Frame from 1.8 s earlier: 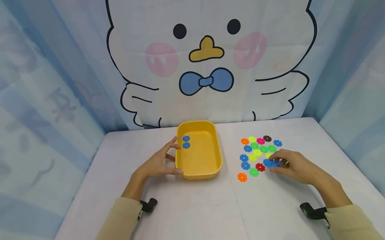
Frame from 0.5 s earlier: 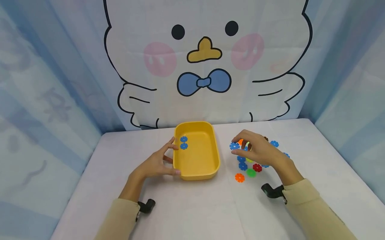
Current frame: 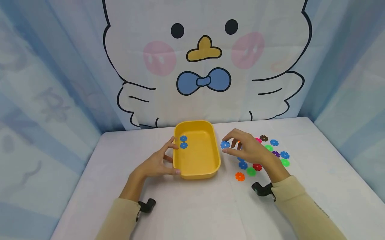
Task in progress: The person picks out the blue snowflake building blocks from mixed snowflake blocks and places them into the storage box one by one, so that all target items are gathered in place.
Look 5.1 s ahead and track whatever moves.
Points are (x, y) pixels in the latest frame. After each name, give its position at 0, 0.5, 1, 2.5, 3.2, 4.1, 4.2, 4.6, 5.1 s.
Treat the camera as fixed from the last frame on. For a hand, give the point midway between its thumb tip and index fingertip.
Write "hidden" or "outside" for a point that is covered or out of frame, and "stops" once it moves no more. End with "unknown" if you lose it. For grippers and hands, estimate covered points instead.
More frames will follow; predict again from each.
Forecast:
blue snowflake block: (225, 145) (216, 143) (208, 142) (188, 142) (192, 138) (185, 145) (185, 145) (185, 148) (184, 149)
right hand: (224, 146) (214, 144) (207, 145) (188, 144) (192, 139) (184, 147) (185, 148) stops

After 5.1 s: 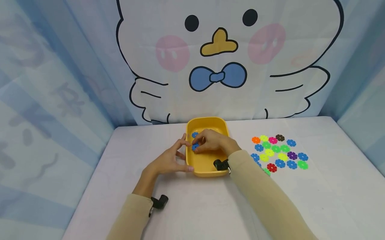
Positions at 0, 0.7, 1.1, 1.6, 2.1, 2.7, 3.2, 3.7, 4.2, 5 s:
right hand: (195, 148) (196, 148) (199, 141) (210, 142) (228, 144) (256, 139) (275, 141) (287, 139) (302, 139) (304, 145)

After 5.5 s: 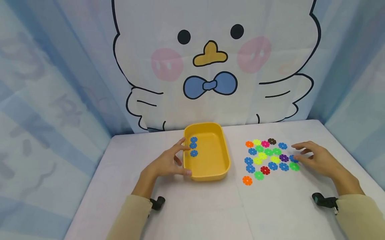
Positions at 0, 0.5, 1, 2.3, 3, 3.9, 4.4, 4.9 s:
blue snowflake block: (294, 159) (293, 157) (296, 156) (300, 159) (300, 153) (277, 139) (258, 136) (246, 134)
right hand: (292, 152) (292, 154) (293, 156) (296, 160) (296, 154) (275, 140) (256, 138) (244, 136)

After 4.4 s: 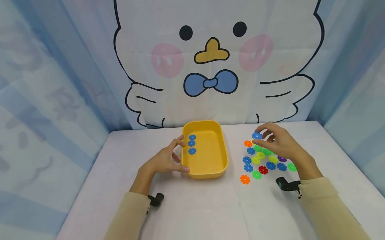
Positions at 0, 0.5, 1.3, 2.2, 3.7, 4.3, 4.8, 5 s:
blue snowflake block: (257, 135) (245, 133) (222, 133) (204, 137) (192, 157) stops
right hand: (255, 137) (243, 135) (221, 134) (202, 139) (191, 159) (191, 158) (200, 153) (204, 151)

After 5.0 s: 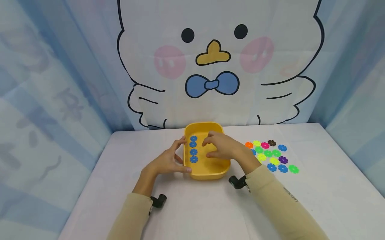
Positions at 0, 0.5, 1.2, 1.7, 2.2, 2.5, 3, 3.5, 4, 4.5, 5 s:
right hand: (206, 152) (215, 150) (239, 149) (256, 155) (269, 158) (274, 161) (279, 163) (282, 168) (280, 169) stops

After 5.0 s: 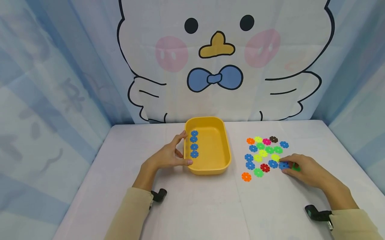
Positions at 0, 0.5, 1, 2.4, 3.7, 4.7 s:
blue snowflake block: (284, 165) (281, 165) (285, 164) (271, 150) (227, 145) (207, 147)
right hand: (280, 166) (279, 167) (279, 166) (268, 154) (224, 148) (205, 150)

